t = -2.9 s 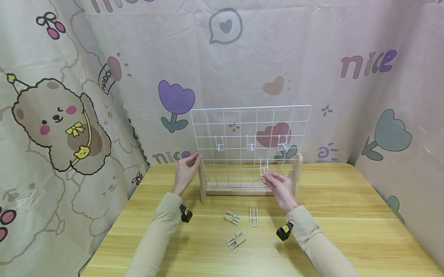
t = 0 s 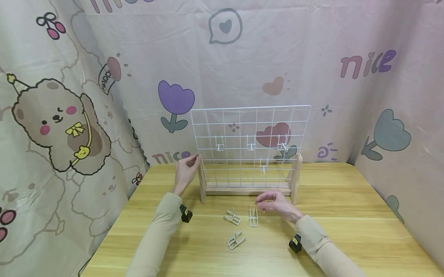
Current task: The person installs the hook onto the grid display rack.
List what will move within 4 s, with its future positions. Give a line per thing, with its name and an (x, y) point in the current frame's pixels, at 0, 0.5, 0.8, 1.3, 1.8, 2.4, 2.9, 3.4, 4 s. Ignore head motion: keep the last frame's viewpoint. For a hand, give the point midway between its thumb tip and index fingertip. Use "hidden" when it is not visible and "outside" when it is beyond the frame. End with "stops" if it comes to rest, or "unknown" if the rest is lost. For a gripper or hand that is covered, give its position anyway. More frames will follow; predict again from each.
right hand: (254, 206) (250, 214) (249, 214) (249, 209) (250, 213) (252, 216) (252, 217) stops

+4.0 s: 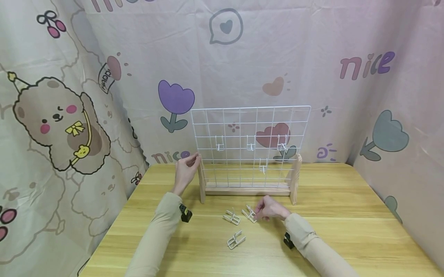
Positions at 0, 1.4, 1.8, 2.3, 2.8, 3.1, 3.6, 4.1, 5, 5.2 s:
white wire hook: (250, 214) (250, 213) (249, 212) (248, 206) (247, 200) (246, 197) (245, 193) (242, 187) (239, 177) (238, 173)
right hand: (251, 220) (252, 220) (251, 219) (249, 213) (248, 208) (247, 205) (244, 201) (240, 195) (236, 184) (236, 181)

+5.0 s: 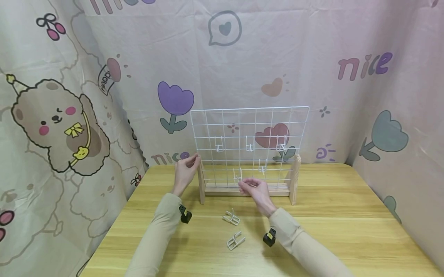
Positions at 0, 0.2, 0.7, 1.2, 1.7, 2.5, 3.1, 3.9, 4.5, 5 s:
white wire hook: (238, 178) (237, 174) (237, 169) stops
right hand: (235, 185) (235, 181) (234, 175) (232, 172) (231, 170) (230, 170) (231, 173) (235, 179) (234, 196) (233, 206)

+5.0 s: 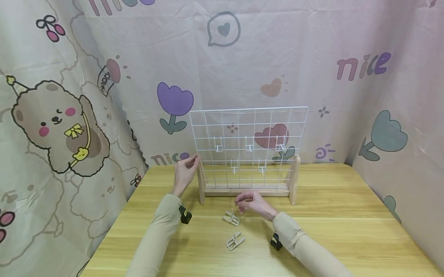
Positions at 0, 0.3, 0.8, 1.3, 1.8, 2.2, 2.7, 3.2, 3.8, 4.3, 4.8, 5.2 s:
white wire hook: (231, 219) (231, 219) (231, 219) (231, 219) (231, 219) (231, 219) (230, 219) (230, 220) (231, 220) (231, 220) (228, 214) (225, 205)
right hand: (232, 206) (231, 211) (231, 216) (230, 219) (230, 222) (230, 222) (231, 223) (231, 223) (231, 224) (231, 224) (229, 220) (226, 213)

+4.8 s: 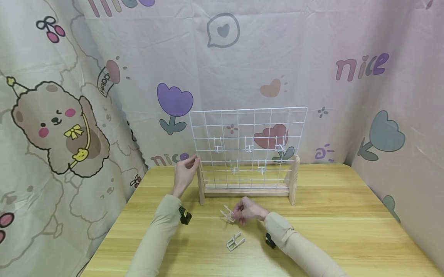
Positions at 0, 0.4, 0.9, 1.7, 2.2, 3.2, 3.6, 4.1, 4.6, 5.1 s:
white wire hook: (228, 214) (225, 205) (221, 195) (214, 180) (210, 171) (207, 164) (207, 167) stops
right hand: (228, 221) (225, 213) (221, 205) (211, 188) (205, 178) (202, 171) (203, 174) (203, 176) (207, 183) (215, 198)

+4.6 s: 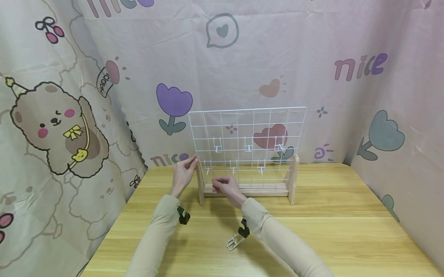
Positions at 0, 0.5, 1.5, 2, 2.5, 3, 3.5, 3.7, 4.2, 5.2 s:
white wire hook: (235, 242) (235, 242) (235, 242) (235, 241) (240, 235) (246, 222) (248, 220) (249, 219) stops
right hand: (207, 183) (215, 198) (232, 231) (235, 239) (240, 235) (242, 223) (240, 223) (242, 220) (245, 216) (250, 219)

